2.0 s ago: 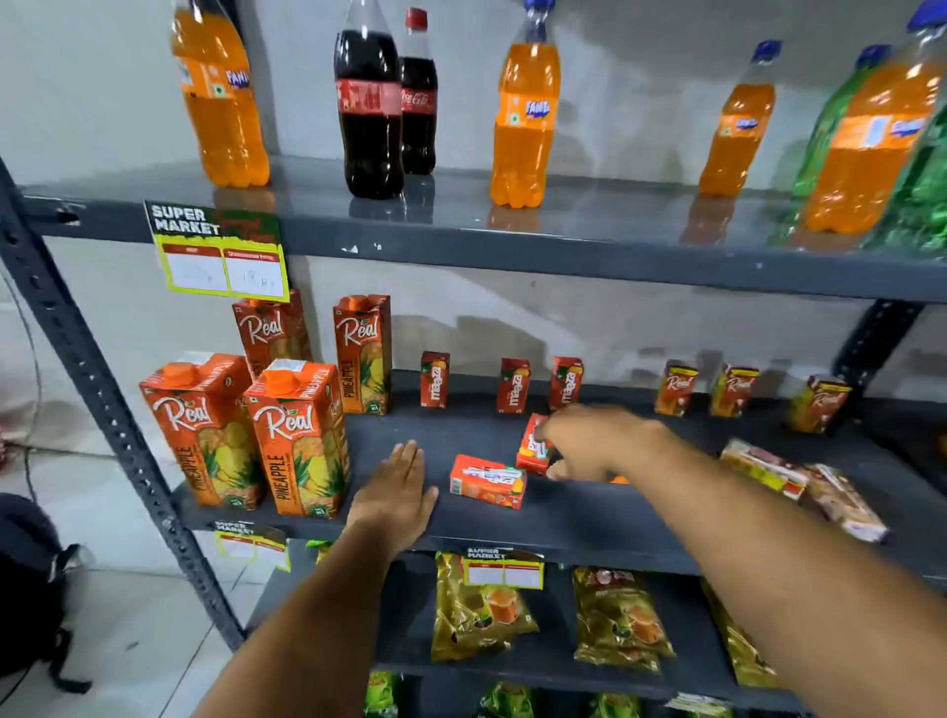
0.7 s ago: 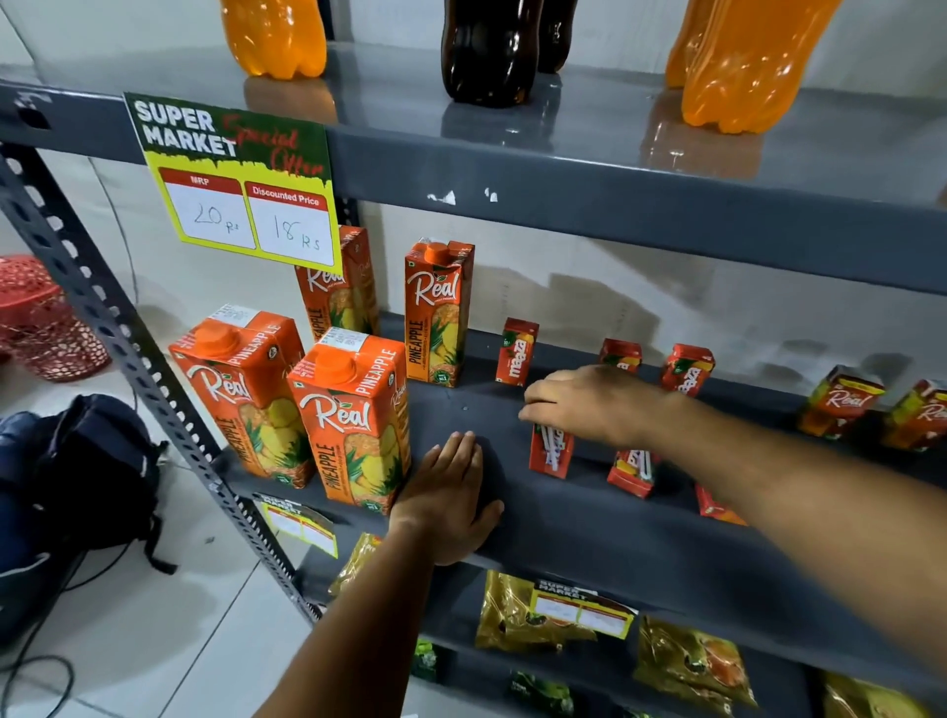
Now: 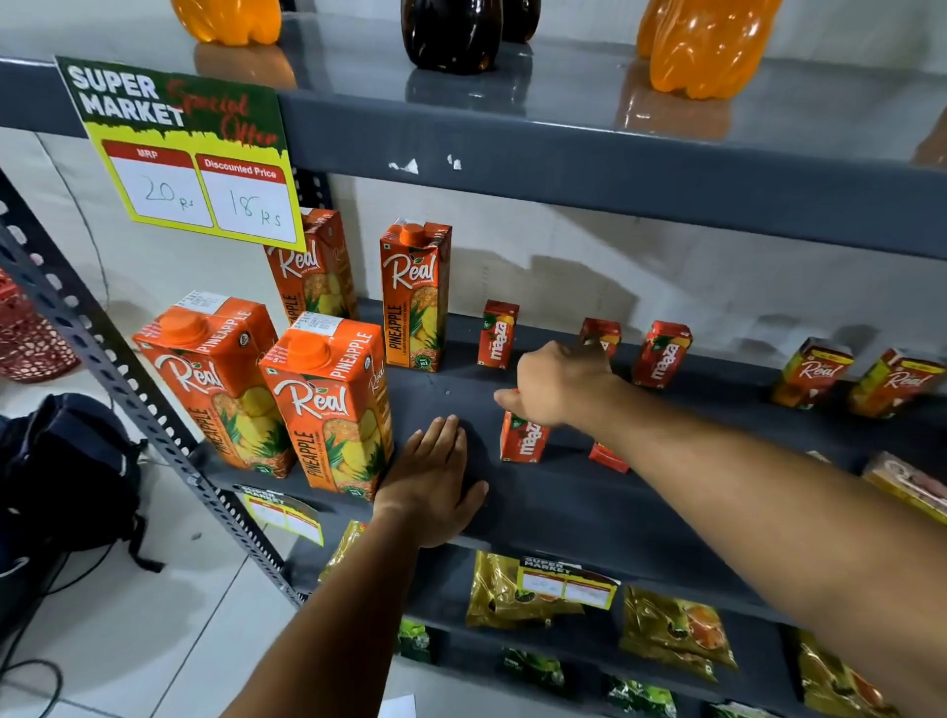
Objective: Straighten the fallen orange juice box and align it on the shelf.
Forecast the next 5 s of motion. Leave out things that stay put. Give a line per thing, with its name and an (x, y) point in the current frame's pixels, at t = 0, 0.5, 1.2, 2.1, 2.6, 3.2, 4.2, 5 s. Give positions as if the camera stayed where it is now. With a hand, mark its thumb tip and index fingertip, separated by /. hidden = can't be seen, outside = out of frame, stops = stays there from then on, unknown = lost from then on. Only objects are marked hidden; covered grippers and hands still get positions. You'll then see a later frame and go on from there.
small orange Maaza juice box: (610, 454) (610, 454) (634, 424) (614, 442) stops
small orange Maaza juice box: (715, 477) (715, 477) (715, 477) (715, 477) (715, 477) (738, 476) (726, 443) (731, 464)
left hand: (486, 479)/(462, 421) (485, 479)/(460, 421) (484, 478)/(460, 423) (484, 481)/(460, 424) (483, 480)/(460, 425) (693, 558)/(667, 510) (717, 555)/(660, 477) (706, 549)/(657, 477)
right hand: (493, 392)/(542, 392) (606, 413)/(652, 417) (660, 453)/(664, 413) (603, 427)/(632, 402) (646, 379)/(678, 363) (762, 501)/(743, 437) (688, 466)/(746, 459) (759, 457)/(721, 433)

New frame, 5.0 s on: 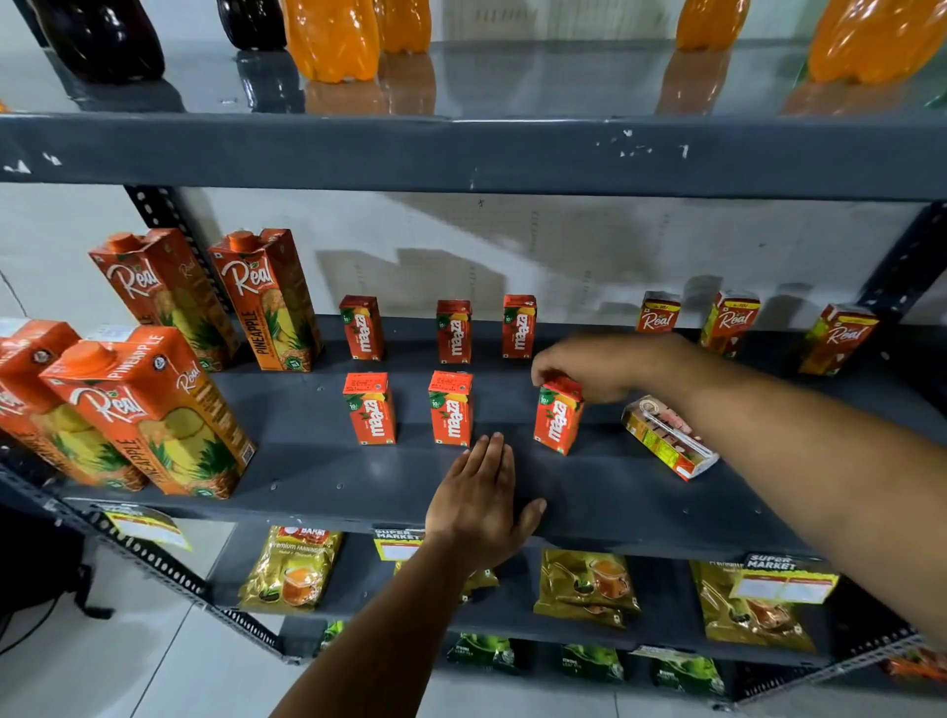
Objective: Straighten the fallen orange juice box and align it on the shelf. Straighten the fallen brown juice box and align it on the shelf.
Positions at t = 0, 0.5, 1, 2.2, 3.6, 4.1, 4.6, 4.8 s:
small brown Real juice box: (836, 463) (836, 463) (844, 469) (865, 404) (909, 416) (929, 413) stops
small brown Real juice box: (749, 424) (749, 424) (749, 424) (749, 424) (749, 424) (747, 421) (779, 419) (783, 417)
left hand: (539, 495)/(503, 438) (534, 491)/(506, 441) (683, 498)/(634, 442) stops
right hand: (573, 403)/(544, 387) (686, 361)/(650, 321) (802, 469)/(826, 448) (827, 426)/(875, 432) (922, 413)/(850, 365) (780, 451)/(778, 423) (809, 401)/(765, 389) (811, 394)/(758, 385)

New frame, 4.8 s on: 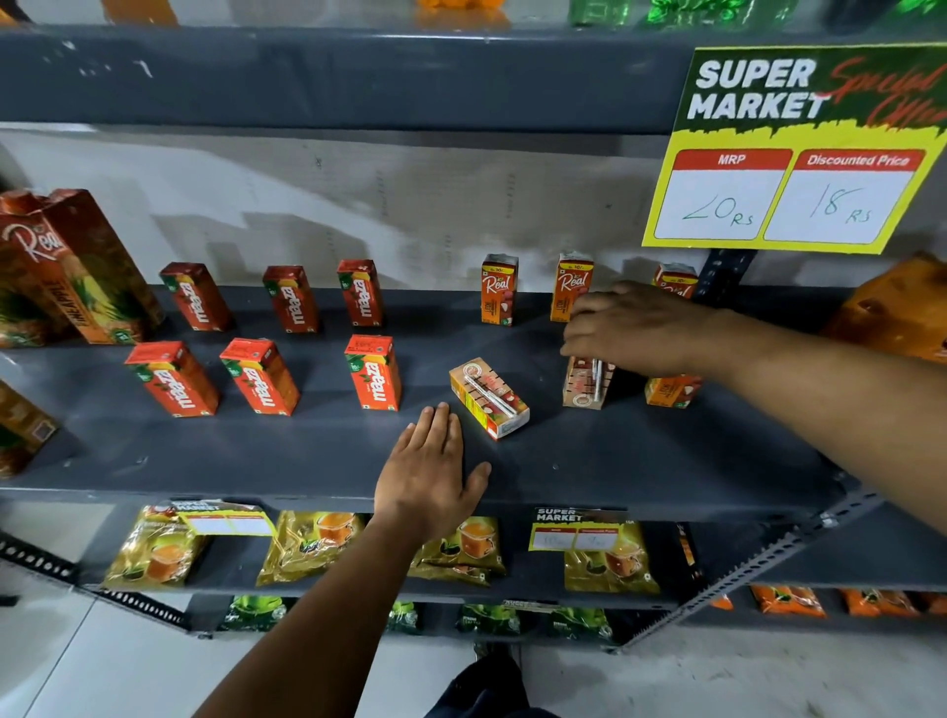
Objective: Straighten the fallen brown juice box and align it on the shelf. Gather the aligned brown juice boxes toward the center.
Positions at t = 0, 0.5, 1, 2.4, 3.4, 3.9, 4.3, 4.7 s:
small brown Real juice box: (673, 380) (673, 380) (673, 380) (673, 380) (673, 380) (685, 369) (645, 380) (638, 387)
small brown Real juice box: (490, 397) (490, 397) (490, 397) (494, 385) (488, 377) (492, 375) (544, 376) (548, 380)
left hand: (485, 458)/(452, 407) (486, 458)/(453, 407) (483, 459)/(451, 407) (439, 466)/(417, 414) (443, 466)/(414, 401) (509, 418)/(500, 375) (555, 418)/(555, 383) (572, 421)/(568, 377)
right hand: (603, 353)/(558, 345) (554, 349)/(612, 348) (519, 344)/(541, 316) (497, 349)/(459, 344) (531, 343)/(580, 308) (685, 406)/(723, 348) (624, 415)/(629, 376) (607, 430)/(619, 387)

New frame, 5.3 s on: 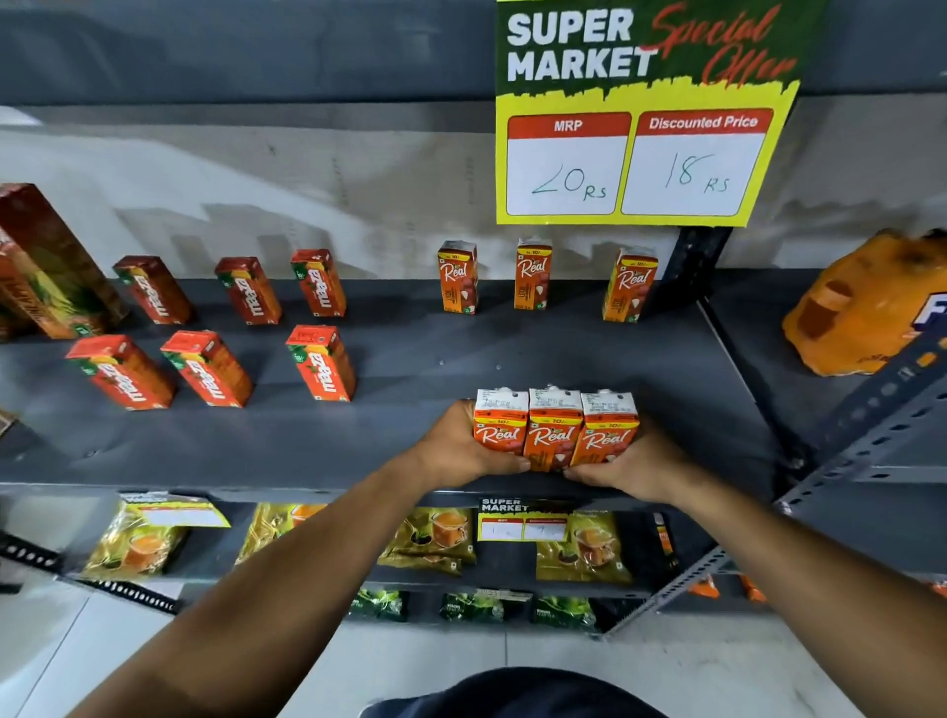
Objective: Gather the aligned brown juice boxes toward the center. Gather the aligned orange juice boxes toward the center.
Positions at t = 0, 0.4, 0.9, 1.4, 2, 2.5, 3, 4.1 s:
small orange Maaza juice box: (120, 372) (120, 372) (120, 372) (120, 372) (120, 372) (147, 368) (183, 367) (130, 426)
small orange Maaza juice box: (207, 369) (207, 369) (207, 369) (207, 369) (207, 369) (207, 369) (208, 369) (155, 431)
small orange Maaza juice box: (321, 363) (321, 363) (321, 363) (321, 363) (321, 363) (323, 367) (255, 371) (211, 430)
small brown Real juice box: (605, 429) (607, 433) (607, 433) (608, 432) (636, 440) stops
left hand: (527, 470)/(527, 425) (530, 472)/(523, 426) (531, 478)/(525, 429) (533, 485)/(523, 422) (196, 446)/(126, 431) (171, 410)/(153, 364) (202, 405)/(195, 361) (136, 472)/(146, 394)
right hand: (569, 480)/(571, 425) (570, 488)/(570, 434) (570, 489)/(570, 440) (571, 493)/(569, 432) (430, 569)/(439, 531) (288, 403)/(317, 368) (216, 414)/(240, 369) (167, 481)/(212, 393)

